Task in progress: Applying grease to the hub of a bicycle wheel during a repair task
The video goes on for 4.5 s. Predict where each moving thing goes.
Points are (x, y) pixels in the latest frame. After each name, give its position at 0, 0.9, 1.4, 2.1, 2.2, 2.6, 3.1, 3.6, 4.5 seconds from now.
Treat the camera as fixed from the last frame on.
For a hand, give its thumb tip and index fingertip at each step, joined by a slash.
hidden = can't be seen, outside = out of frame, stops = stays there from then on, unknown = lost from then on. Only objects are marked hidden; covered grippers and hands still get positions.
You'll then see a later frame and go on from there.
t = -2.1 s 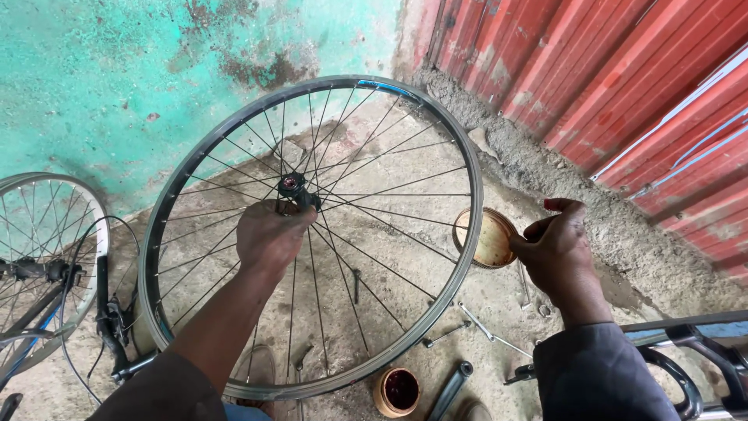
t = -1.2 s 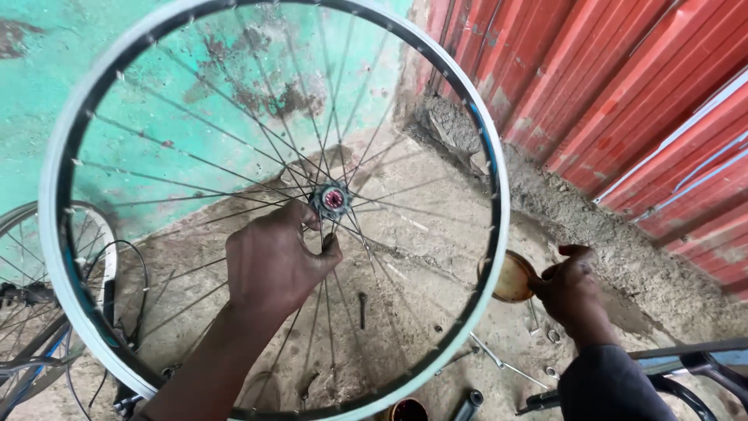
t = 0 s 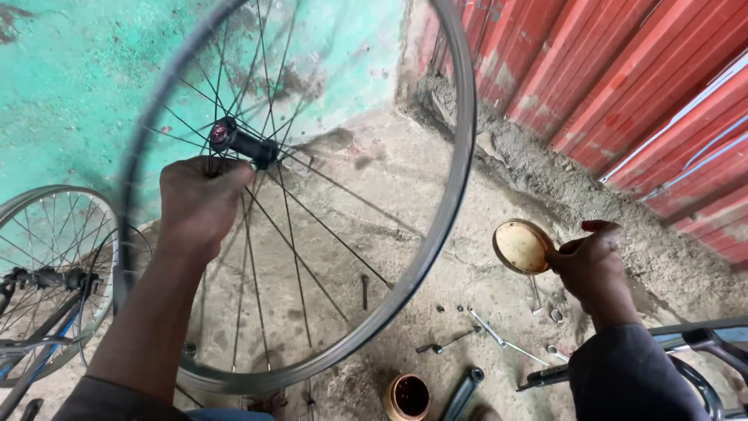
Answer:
bicycle wheel with black hub and blue decal: (275, 158) (278, 129) (237, 158) (306, 219) (312, 231) (304, 274) (301, 320) (282, 340) (270, 297)
round tan grease jar lid: (522, 247) (527, 244) (522, 244) (481, 247) (482, 245) (485, 243) (487, 248) (460, 264) (447, 268)
left hand: (249, 175)/(240, 184) (252, 154)/(247, 178) (235, 170)/(231, 178) (340, 235)/(360, 251) (338, 247)/(357, 262) (311, 291)/(324, 308) (274, 252)/(283, 275) (241, 257)/(194, 229) (279, 296)/(268, 278)
right hand: (546, 255)/(585, 232) (552, 254)/(590, 233) (546, 251)/(586, 227) (505, 238)/(543, 216) (504, 241)/(542, 216) (510, 238)/(547, 215) (515, 252)/(547, 219) (486, 258)/(516, 228) (481, 266)/(501, 229)

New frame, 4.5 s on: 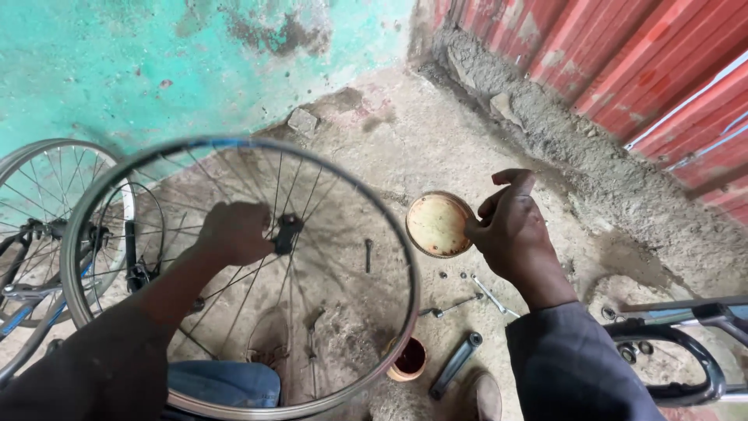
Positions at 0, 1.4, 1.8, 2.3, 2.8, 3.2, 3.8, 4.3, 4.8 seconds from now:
bicycle wheel with black hub and blue decal: (267, 251) (383, 246) (377, 227) stops
round tan grease jar lid: (439, 225) (427, 196) (409, 168) (387, 164) stops
left hand: (275, 250)/(265, 233) (391, 277)/(365, 265) (386, 266)/(363, 246) stops
right hand: (475, 224)/(499, 186) (467, 205)/(500, 175) (465, 179)/(498, 151) (439, 234)/(447, 202) (439, 234)/(458, 195) (435, 239)/(461, 199) (428, 230)/(481, 151) (423, 239)/(467, 156) (428, 237)/(444, 205)

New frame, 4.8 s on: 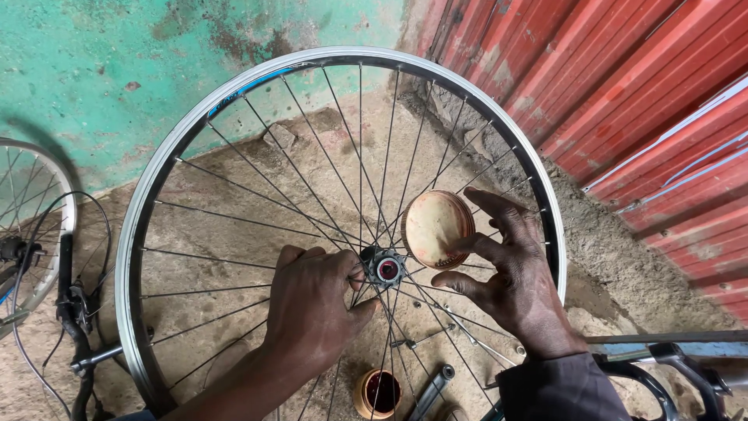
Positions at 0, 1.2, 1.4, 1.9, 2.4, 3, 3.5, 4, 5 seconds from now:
right hand: (434, 284)/(450, 250) (454, 259)/(459, 232) (442, 262)/(450, 241) (381, 308)/(386, 265) (375, 308)/(386, 265) (374, 309)/(384, 270) (384, 311)/(387, 276) (434, 280)/(454, 235) (445, 286)/(450, 249)

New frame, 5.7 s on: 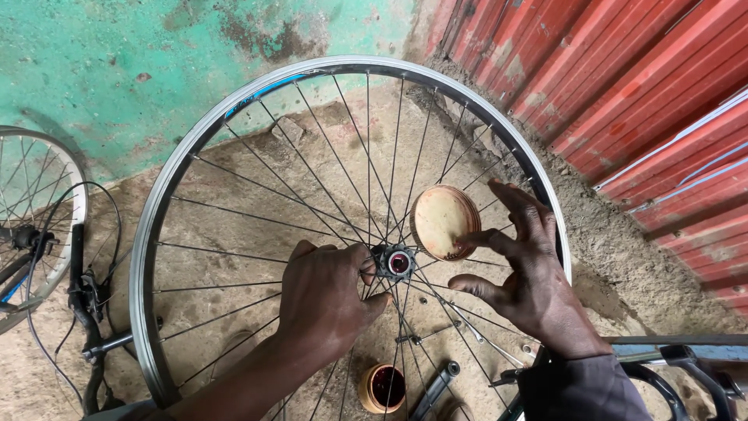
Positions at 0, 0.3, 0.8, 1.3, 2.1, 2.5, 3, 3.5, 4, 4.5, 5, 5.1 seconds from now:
right hand: (452, 288)/(459, 245) (449, 287)/(458, 237) (404, 298)/(405, 254) (393, 302)/(397, 257) (398, 307)/(395, 269) (453, 277)/(464, 232) (455, 280)/(457, 245) (453, 282)/(456, 252) (458, 278)/(460, 241) (420, 282)/(418, 253) (406, 294)/(400, 260) (406, 295)/(399, 261)

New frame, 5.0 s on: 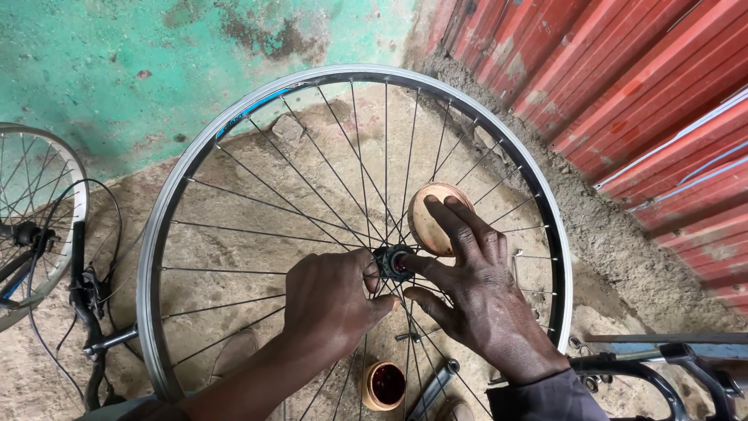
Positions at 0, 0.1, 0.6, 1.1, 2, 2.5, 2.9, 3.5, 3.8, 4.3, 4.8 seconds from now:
left hand: (396, 298)/(372, 291) (394, 299)/(371, 291) (415, 299)/(372, 291) (397, 298)/(371, 287) (391, 293)/(368, 283) (391, 288)/(368, 283) (393, 297)/(371, 285) stops
right hand: (405, 292)/(399, 258) (405, 292)/(398, 258) (398, 301)/(396, 263) (400, 305)/(402, 257) (398, 316)/(397, 265) (444, 275)/(453, 230) (450, 275)/(461, 243) (443, 294)/(456, 226) (441, 288)/(461, 220) (449, 287)/(458, 245) (441, 292)/(457, 252)

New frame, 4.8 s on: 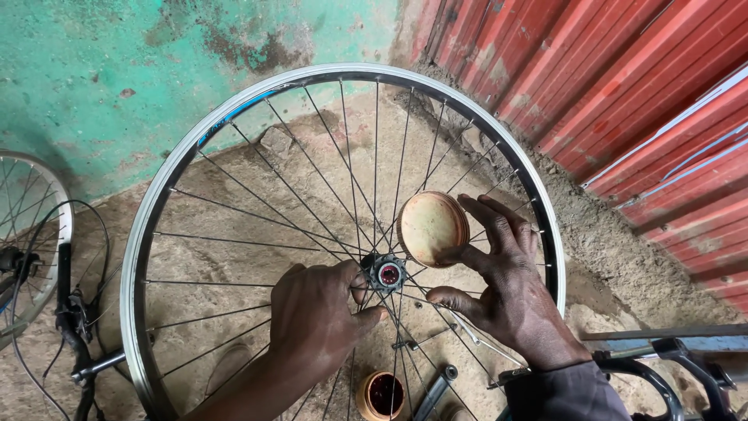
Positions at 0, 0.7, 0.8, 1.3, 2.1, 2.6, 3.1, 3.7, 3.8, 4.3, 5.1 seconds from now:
round tan grease jar lid: (432, 229) (432, 229) (432, 229) (432, 229) (432, 229) (432, 229) (432, 229) (448, 238) (449, 241) (574, 203) (646, 217)
left hand: (382, 310)/(362, 297) (383, 313)/(363, 297) (383, 314)/(363, 296) (389, 312)/(366, 300) (388, 308)/(364, 296) (387, 307)/(363, 298) (382, 306)/(359, 296) (387, 319)/(366, 303) (388, 322)/(367, 305) (390, 330)/(367, 313) (374, 317)/(354, 293)
right hand: (427, 301)/(442, 259) (448, 265)/(454, 242) (448, 264)/(455, 244) (420, 275)/(426, 261) (385, 303)/(384, 282) (387, 303)/(381, 278) (412, 302)/(406, 278) (474, 248)/(503, 219) (477, 252)/(504, 222) (589, 222)/(653, 208) (657, 240)/(717, 235)

